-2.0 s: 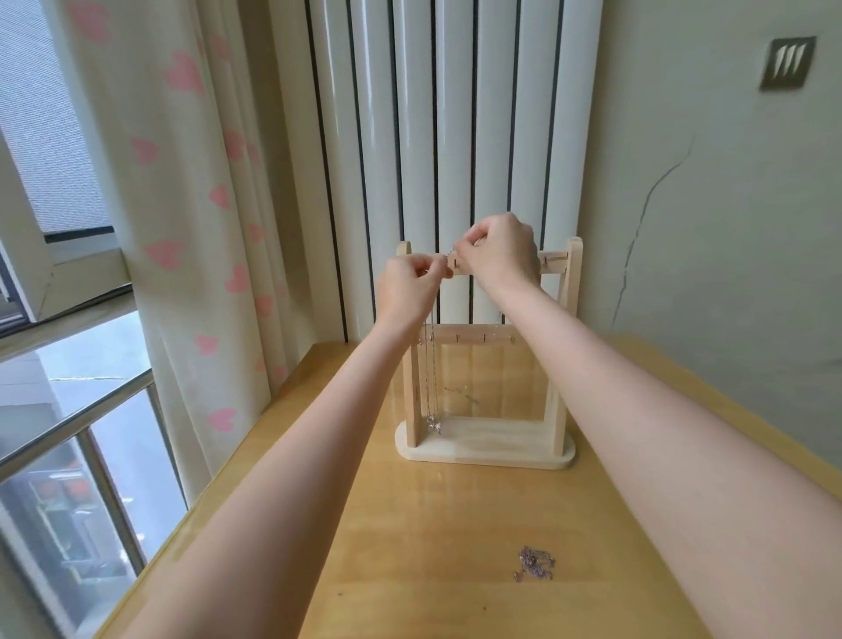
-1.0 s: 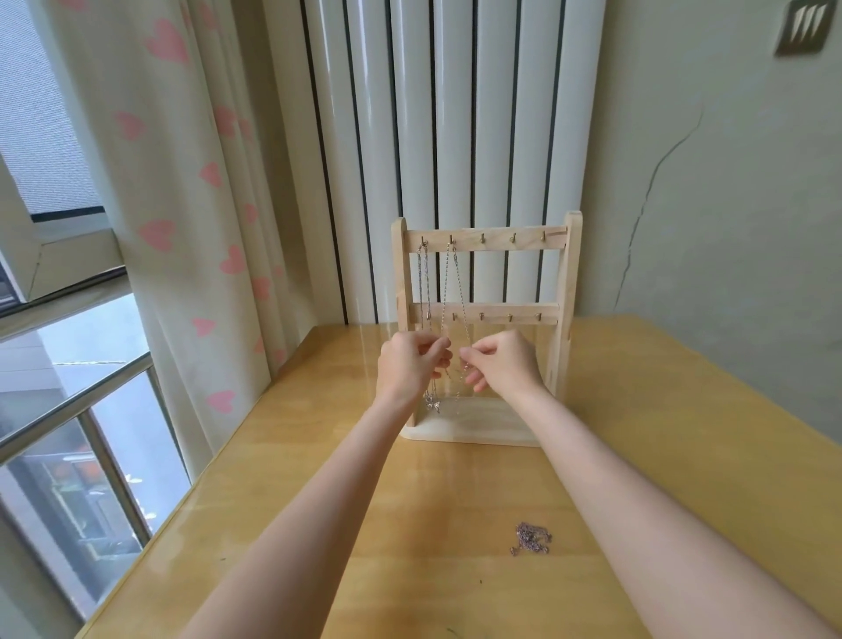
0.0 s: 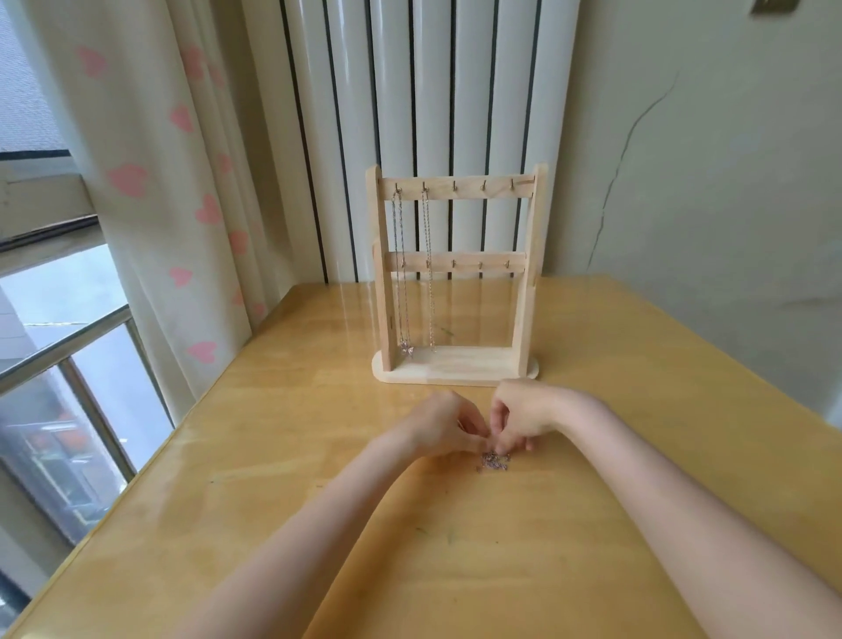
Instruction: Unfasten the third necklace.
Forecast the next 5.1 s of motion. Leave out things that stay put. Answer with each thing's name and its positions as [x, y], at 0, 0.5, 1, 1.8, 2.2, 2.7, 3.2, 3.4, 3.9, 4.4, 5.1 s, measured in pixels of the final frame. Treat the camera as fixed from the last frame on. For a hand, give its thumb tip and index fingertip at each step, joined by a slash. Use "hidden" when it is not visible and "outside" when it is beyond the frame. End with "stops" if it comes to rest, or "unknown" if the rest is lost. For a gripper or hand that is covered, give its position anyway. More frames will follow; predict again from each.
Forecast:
silver necklace with purplish pendant: [493, 461] [491, 463] [482, 419] [470, 400] [471, 405] [468, 411] [470, 415] [471, 415] [468, 417] [465, 417] [465, 424]
left hand: [490, 448]/[486, 439] [484, 446]/[480, 442] [477, 394]/[478, 397] [458, 399]/[466, 355] [455, 405]/[460, 379] [455, 396]/[457, 380] [464, 395]/[463, 374] [464, 394]/[462, 375] [460, 404]/[464, 402] [458, 392]/[459, 393] [461, 420]/[461, 416]
right hand: [499, 456]/[500, 444] [495, 454]/[490, 453] [482, 370]/[487, 362] [488, 385]/[488, 380] [503, 378]/[501, 370] [489, 384]/[486, 382] [462, 396]/[458, 394] [461, 395]/[460, 392] [466, 399]/[468, 401] [458, 397]/[458, 395] [460, 415]/[463, 417]

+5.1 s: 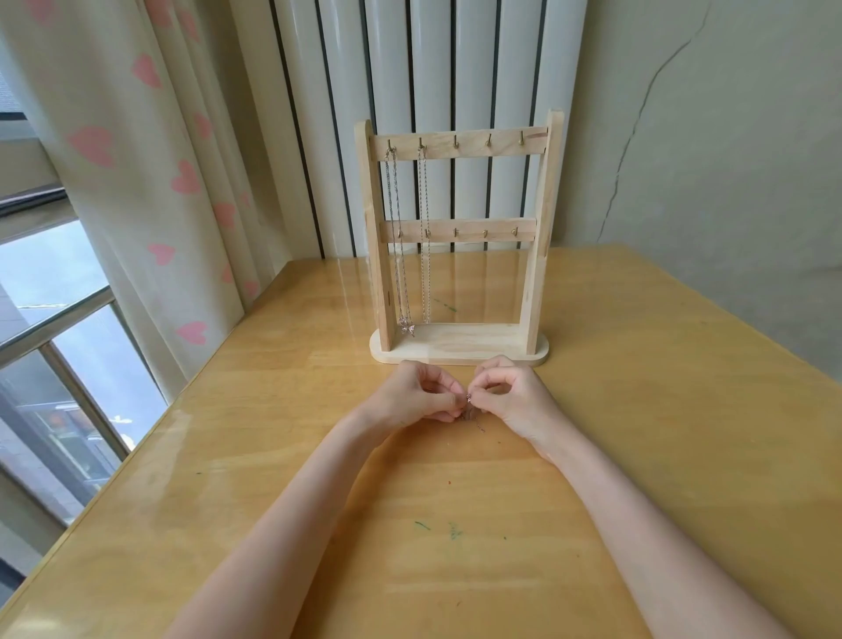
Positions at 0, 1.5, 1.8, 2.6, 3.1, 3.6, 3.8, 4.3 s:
left hand: [465, 404]/[465, 400] [473, 382]/[473, 386] [465, 386]/[466, 385] [461, 366]/[461, 380] [464, 375]/[461, 387] [476, 387]/[472, 386] [471, 382]/[469, 384] [461, 370]/[463, 375]
right hand: [464, 398]/[467, 400] [467, 376]/[466, 381] [463, 383]/[466, 386] [465, 371]/[457, 368] [468, 378]/[465, 390] [468, 373]/[461, 389] [467, 373]/[462, 386] [473, 371]/[470, 381]

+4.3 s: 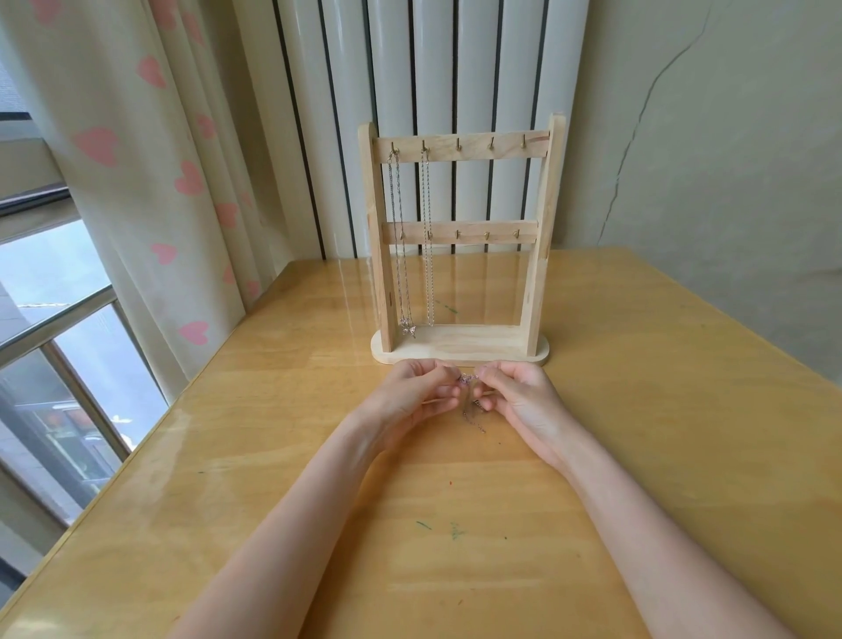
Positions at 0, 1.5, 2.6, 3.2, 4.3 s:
silver necklace with purplish pendant: [468, 399] [469, 409] [470, 382] [458, 391] [476, 390]
left hand: [462, 371]/[465, 376] [460, 384]/[455, 373] [458, 362]/[467, 357] [452, 358]/[452, 358] [478, 364]/[480, 372]
right hand: [474, 372]/[471, 381] [471, 394]/[472, 396] [481, 362]/[487, 364] [462, 386]/[465, 387] [486, 353]/[482, 357]

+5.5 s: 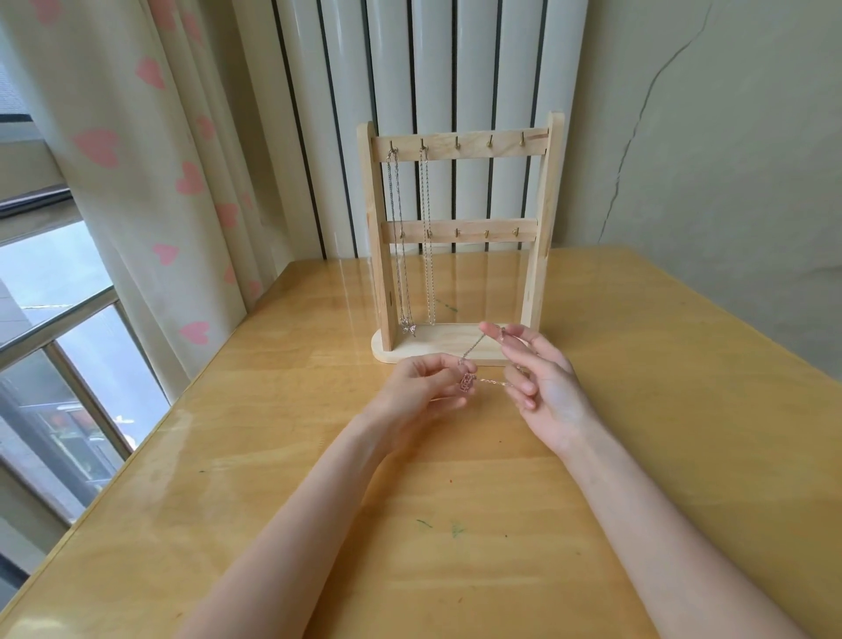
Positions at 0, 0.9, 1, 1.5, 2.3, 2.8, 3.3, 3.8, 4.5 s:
silver necklace with purplish pendant: [475, 375] [465, 367] [468, 376] [489, 416] [470, 389] [470, 393] [472, 397] [475, 363] [492, 386]
left hand: [469, 367]/[478, 371] [451, 359]/[457, 355] [450, 354]/[456, 354] [433, 361]/[446, 344] [452, 352]/[465, 339] [465, 358]/[475, 361] [474, 367]/[480, 366] [460, 347]/[461, 353] [476, 394]/[476, 377]
right hand: [500, 349]/[503, 334] [487, 364]/[481, 327] [481, 368]/[472, 333] [480, 358]/[469, 356] [481, 360]/[472, 356] [469, 369]/[464, 371] [473, 367]/[469, 374] [497, 343]/[502, 351] [500, 344]/[503, 328]

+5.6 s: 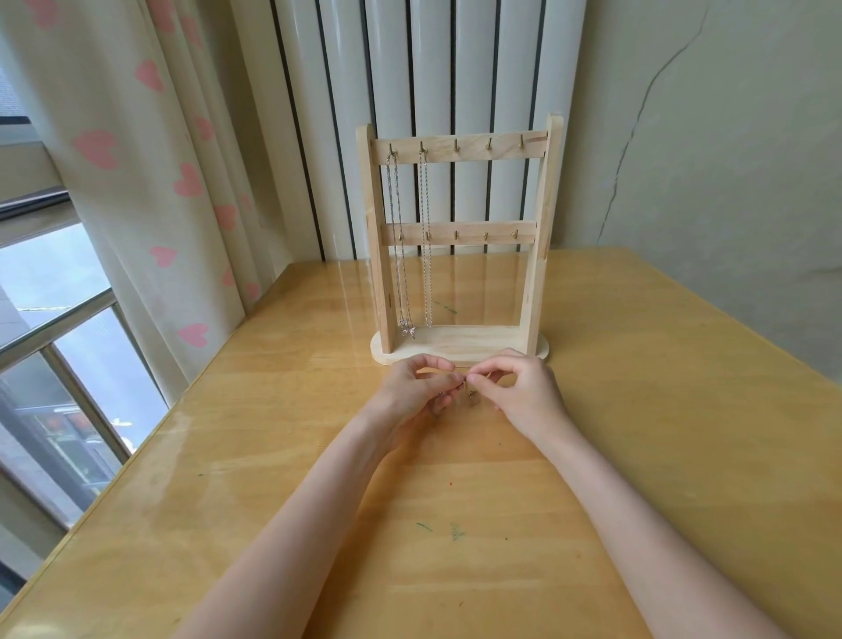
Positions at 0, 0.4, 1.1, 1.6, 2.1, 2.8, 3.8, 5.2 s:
silver necklace with purplish pendant: [470, 394] [471, 395] [476, 401] [477, 401] [470, 405] [470, 403] [468, 408] [473, 411]
left hand: [463, 378]/[455, 370] [466, 378]/[462, 369] [478, 370]/[479, 371] [477, 375]/[476, 379] [462, 380]/[464, 383] [465, 379]/[468, 383] [465, 381]/[468, 388] [470, 381]/[466, 394]

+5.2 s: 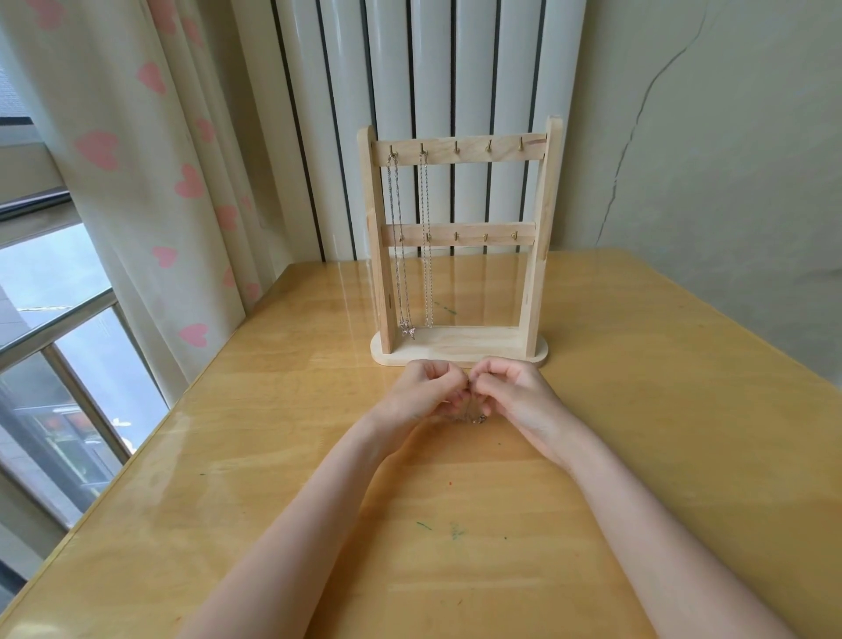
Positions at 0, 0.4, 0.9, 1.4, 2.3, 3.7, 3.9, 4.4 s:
silver necklace with purplish pendant: [472, 411] [466, 403] [465, 406] [466, 408] [475, 398] [471, 400] [467, 407] [474, 394]
left hand: [469, 382]/[466, 394] [453, 372]/[453, 379] [456, 375]/[450, 384] [459, 386]/[457, 394] [475, 365]/[476, 368] [465, 373]/[466, 383] [472, 384]/[470, 396] [472, 380]/[470, 386]
right hand: [471, 386]/[469, 392] [475, 363]/[473, 364] [459, 382]/[457, 381] [468, 392]/[476, 393] [469, 373]/[483, 376] [463, 379]/[470, 387] [464, 390]/[476, 393] [478, 369]/[496, 355]

